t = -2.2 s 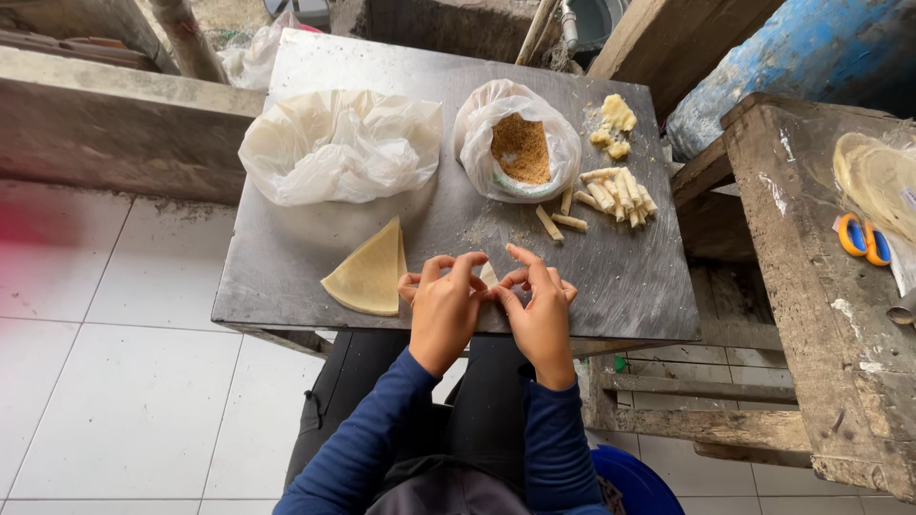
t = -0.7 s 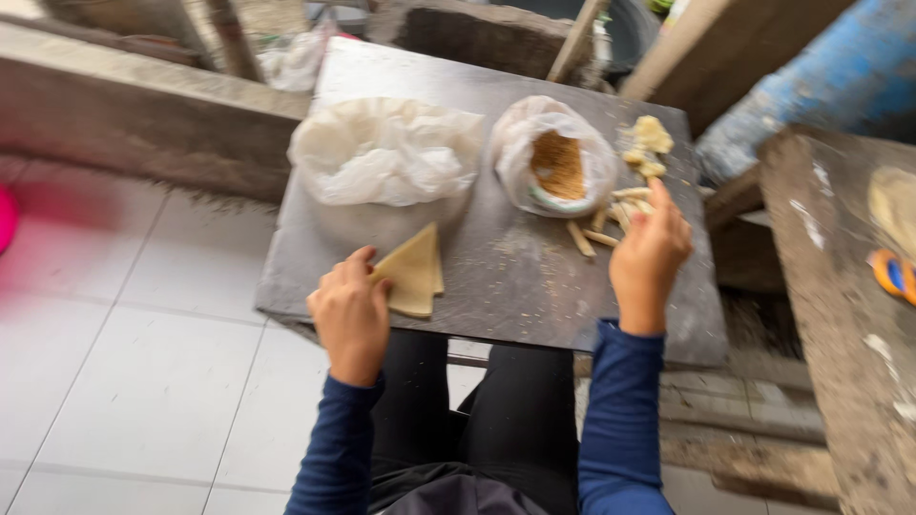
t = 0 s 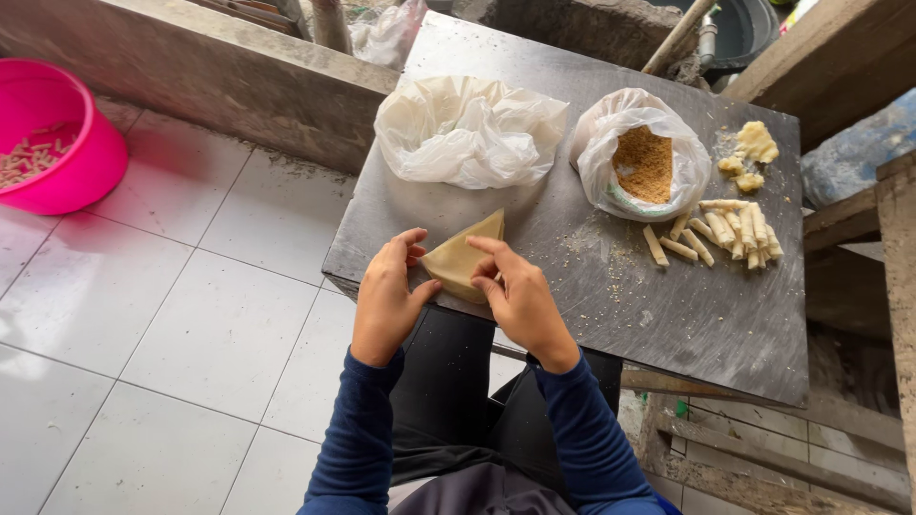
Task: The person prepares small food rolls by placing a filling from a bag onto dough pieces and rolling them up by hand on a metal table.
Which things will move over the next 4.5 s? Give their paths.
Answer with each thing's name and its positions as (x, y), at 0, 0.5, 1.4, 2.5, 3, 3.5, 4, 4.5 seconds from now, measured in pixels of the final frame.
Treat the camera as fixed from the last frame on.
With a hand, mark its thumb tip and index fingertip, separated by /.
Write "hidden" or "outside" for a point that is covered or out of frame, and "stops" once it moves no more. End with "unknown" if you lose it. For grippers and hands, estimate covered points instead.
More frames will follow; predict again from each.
triangular dough wrapper: (464, 260) (479, 248) (599, 277) (591, 277) stops
left hand: (441, 284)/(422, 232) (450, 277)/(428, 225) (570, 307)/(590, 269) (563, 294)/(583, 273) (564, 298)/(582, 278) (560, 300)/(581, 280) (559, 299)/(579, 280) (568, 299)/(569, 268)
right hand: (478, 278)/(472, 237) (508, 232)/(511, 196) (661, 278)/(651, 257) (648, 260)/(620, 243) (618, 246)/(604, 224) (628, 234)/(615, 231) (615, 173)/(627, 132) (638, 187)/(661, 147)

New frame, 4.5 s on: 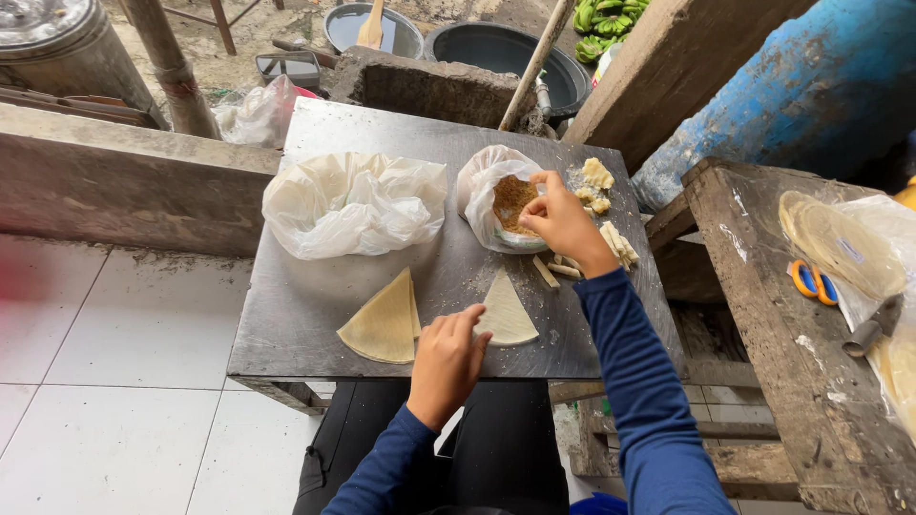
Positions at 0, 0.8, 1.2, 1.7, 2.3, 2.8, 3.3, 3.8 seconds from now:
triangular dough wrapper: (504, 312) (504, 312) (503, 306) (499, 300) (497, 297) (498, 289) (497, 295) (495, 288)
left hand: (488, 335)/(481, 306) (489, 323)/(479, 291) (493, 315)/(496, 288) (492, 321)/(498, 294) (500, 315)/(498, 291) (493, 309)/(495, 275) (487, 298)/(485, 266) (491, 295)/(489, 267)
right hand: (523, 218)/(533, 181) (505, 302)/(499, 270) (522, 322)/(544, 285) (505, 313)/(521, 280) (502, 314)/(507, 270) (502, 304)/(504, 260) (501, 299)/(519, 254) (501, 297)/(512, 258)

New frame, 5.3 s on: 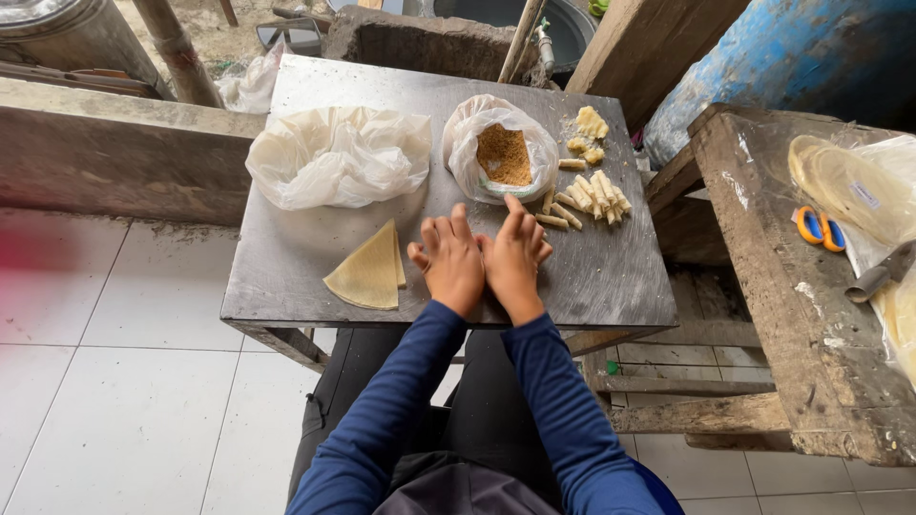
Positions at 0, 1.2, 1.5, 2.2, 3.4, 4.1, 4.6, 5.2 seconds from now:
triangular dough wrapper: (365, 272) (365, 272) (365, 272) (365, 272) (358, 284) (378, 267) (484, 266) (487, 267)
left hand: (476, 238)/(460, 207) (479, 252)/(476, 224) (481, 253)/(480, 223) (477, 256)/(461, 225) (338, 308)/(315, 267) (346, 294)/(320, 265) (343, 288)/(326, 258) (479, 302)/(496, 276)
right hand: (478, 235)/(512, 193) (491, 259)/(496, 225) (495, 252)/(495, 223) (501, 257)/(502, 230) (377, 317)/(371, 271) (391, 256)/(386, 227) (504, 257)/(487, 237) (508, 249)/(481, 228)

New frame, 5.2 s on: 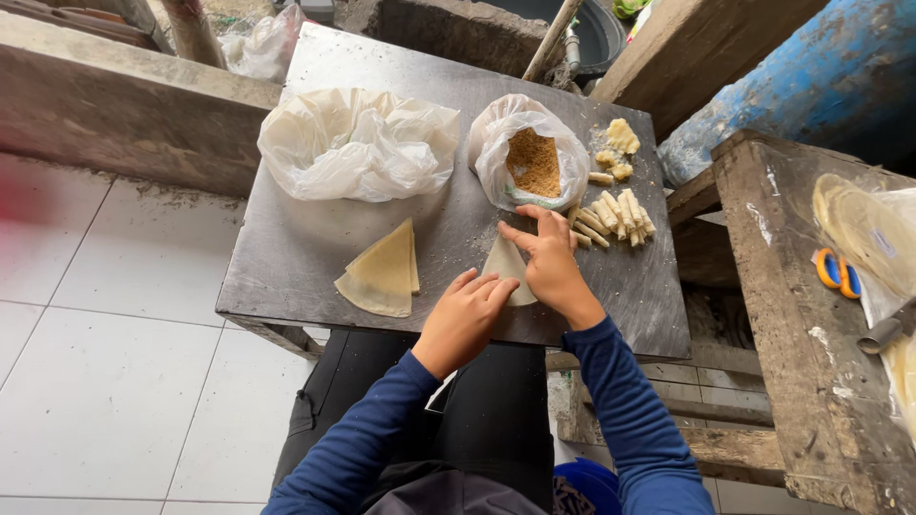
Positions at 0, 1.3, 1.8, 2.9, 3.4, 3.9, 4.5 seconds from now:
left hand: (492, 308)/(513, 282) (486, 310)/(512, 282) (485, 310)/(510, 284) (493, 286)/(487, 254) stops
right hand: (527, 253)/(500, 228) (559, 224)/(529, 215) (530, 174)/(523, 172) (536, 288)/(508, 275) (530, 273)/(524, 275) (557, 187)/(543, 177) (530, 185)/(537, 188)

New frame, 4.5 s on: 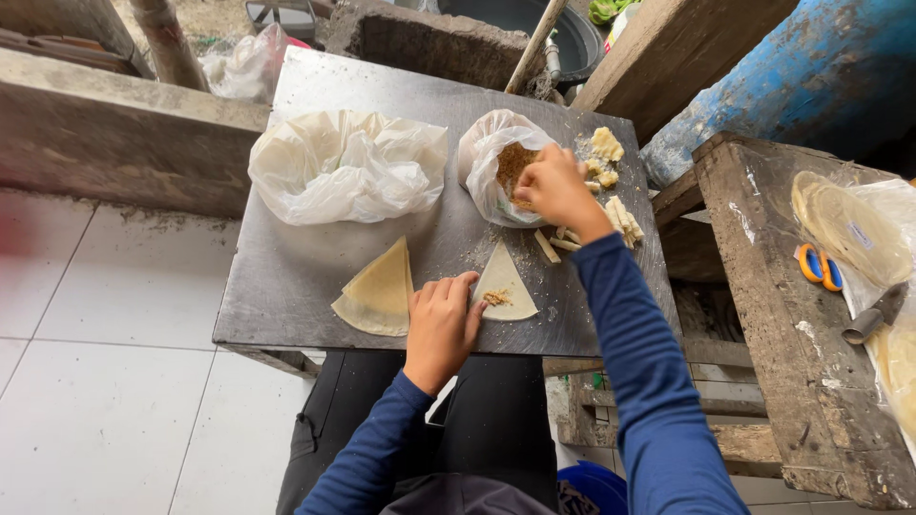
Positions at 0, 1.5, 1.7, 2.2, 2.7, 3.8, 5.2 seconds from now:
left hand: (483, 302)/(477, 276) (504, 318)/(510, 284) (506, 319)/(516, 288) (497, 310)/(517, 289) (505, 308)/(519, 286) (496, 283)/(494, 261) (496, 287)/(501, 266)
right hand: (517, 196)/(524, 199) (525, 306)/(538, 310) (526, 298)/(537, 299) (517, 308)/(525, 294) (513, 308)/(511, 298) (503, 292)/(515, 284) (500, 298)/(505, 288)

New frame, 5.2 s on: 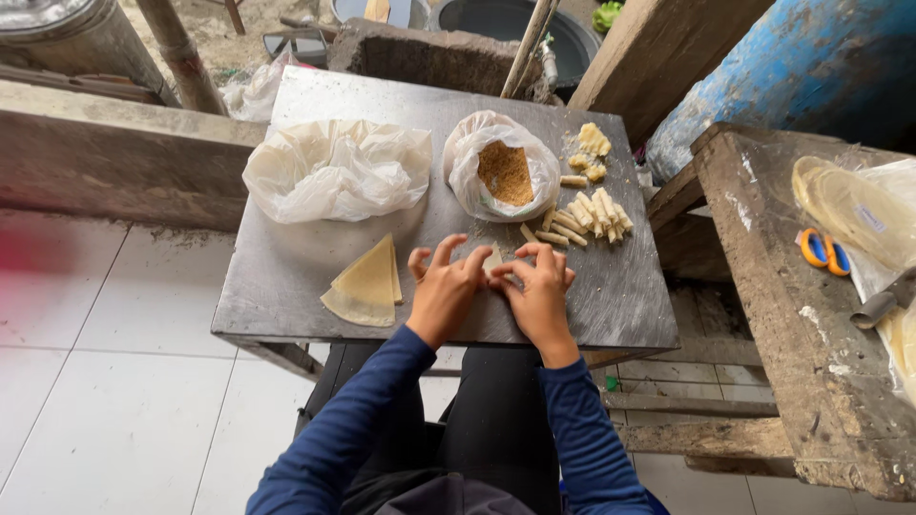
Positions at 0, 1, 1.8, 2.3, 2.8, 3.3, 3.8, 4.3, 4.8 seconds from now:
triangular dough wrapper: (492, 267) (477, 266) (587, 200) hidden hidden hidden hidden hidden hidden
triangular dough wrapper: (362, 292) (362, 292) (362, 292) (370, 282) (455, 207) (495, 252) stops
left hand: (484, 271)/(487, 249) (471, 253)/(458, 214) (355, 302)/(332, 270) (334, 306)/(317, 266) (337, 299)/(315, 266) (476, 300)/(474, 260) (488, 296)/(507, 272) (503, 293)/(517, 266) (487, 308)/(502, 278)
right hand: (490, 282)/(495, 272) (474, 245)/(497, 235) (569, 207)/(576, 195) (353, 320)/(355, 302) (482, 193)/(480, 195) (519, 266)/(512, 251) (602, 142)/(593, 142) (617, 155)/(597, 136) (533, 240)/(505, 230)

